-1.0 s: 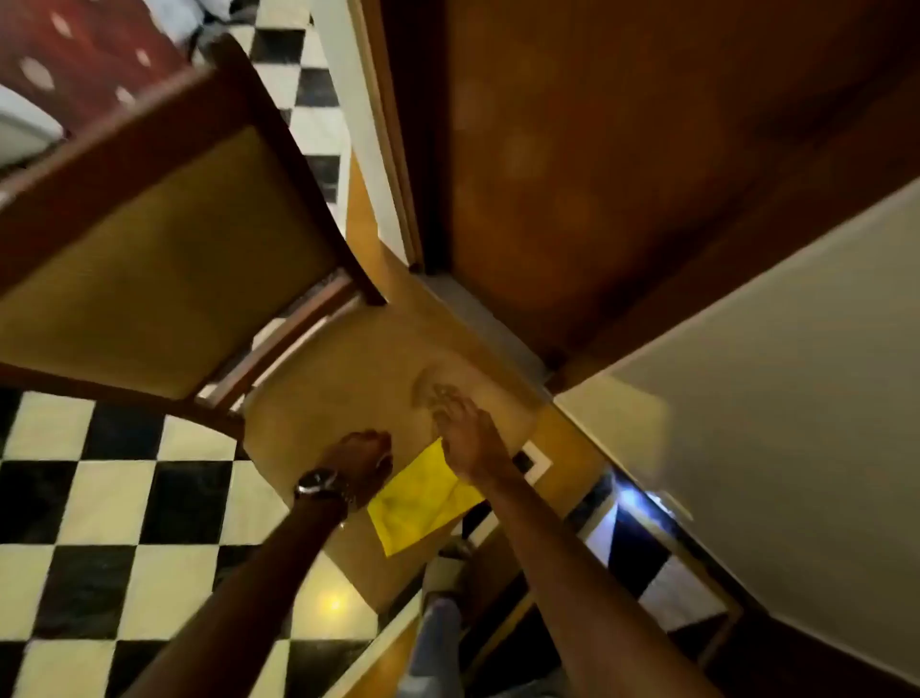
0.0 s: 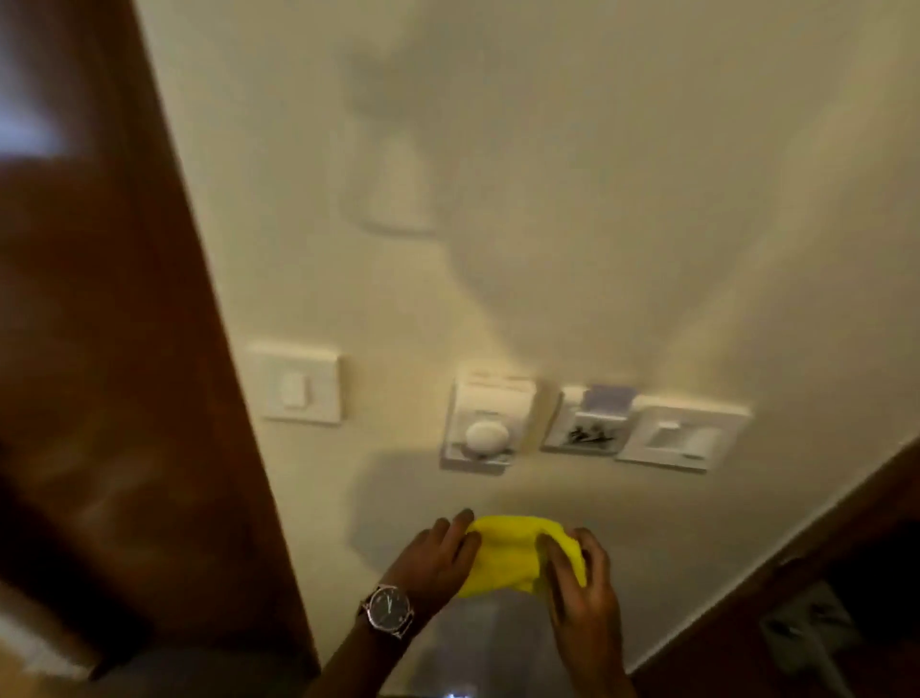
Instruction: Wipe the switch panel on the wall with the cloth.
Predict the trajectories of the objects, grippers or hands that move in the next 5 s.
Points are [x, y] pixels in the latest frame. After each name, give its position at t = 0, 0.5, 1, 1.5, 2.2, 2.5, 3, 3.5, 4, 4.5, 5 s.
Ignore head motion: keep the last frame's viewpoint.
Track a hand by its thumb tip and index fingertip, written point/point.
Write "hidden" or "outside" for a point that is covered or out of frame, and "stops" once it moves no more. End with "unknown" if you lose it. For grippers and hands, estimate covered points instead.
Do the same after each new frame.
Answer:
yellow cloth: [515, 553] [587, 464] [597, 457] [602, 473] [577, 470] [589, 468] [590, 450] [590, 463] [594, 460] [596, 466] [607, 464]
left hand: [450, 556]/[450, 563] [653, 383]/[653, 338] [668, 136]/outside [669, 132]/outside [672, 131]/outside [673, 128]/outside [673, 129]/outside [673, 129]/outside [670, 132]/outside stops
right hand: [555, 564]/[545, 536] [582, 467]/[615, 442] [566, 446]/[605, 421] [578, 485]/[603, 449] [539, 487]/[536, 450] [544, 477]/[574, 440] [547, 450]/[597, 417] [535, 471]/[574, 434] [547, 458]/[589, 422] [555, 464]/[609, 435] [564, 462]/[625, 435]

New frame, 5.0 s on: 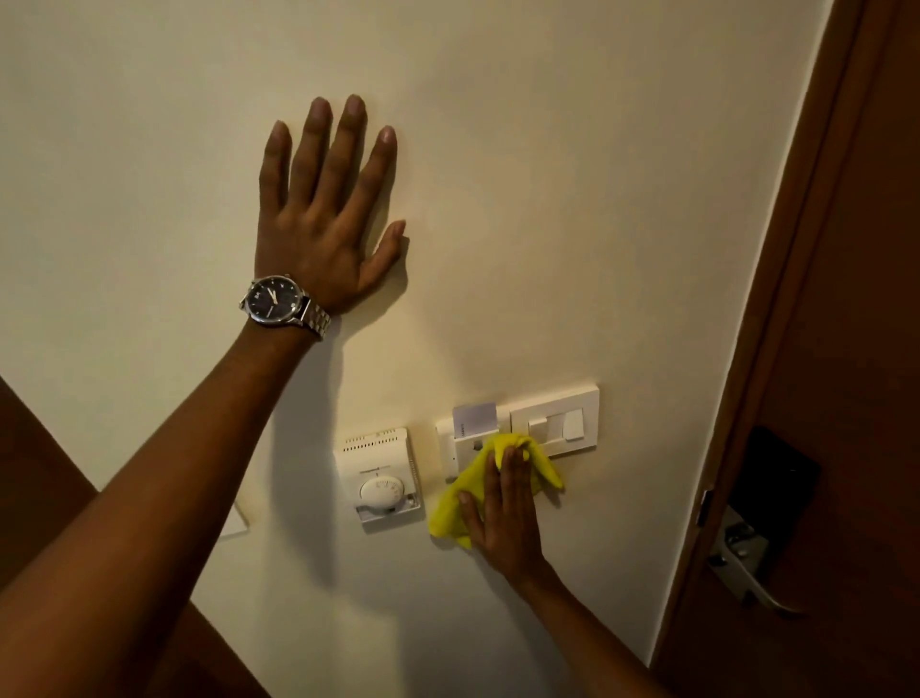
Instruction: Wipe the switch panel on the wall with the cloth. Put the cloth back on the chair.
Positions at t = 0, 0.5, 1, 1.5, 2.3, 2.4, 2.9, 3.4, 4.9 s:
yellow cloth: [492, 478] [482, 463] [482, 485] [483, 465] [484, 469] [482, 465] [481, 460] [484, 459] outside
left hand: [394, 210]/[371, 122] [395, 210]/[371, 121] [395, 209]/[369, 119] [396, 212]/[372, 123] [393, 203]/[360, 127] [392, 203]/[359, 128] [393, 204]/[358, 141] [395, 207]/[362, 140] outside
right hand: [461, 489]/[499, 446] [447, 479]/[455, 438] [449, 512]/[458, 468] [455, 480]/[479, 435] [459, 473]/[503, 442] [459, 464]/[503, 435] [456, 463]/[493, 433] [457, 464]/[492, 433] outside

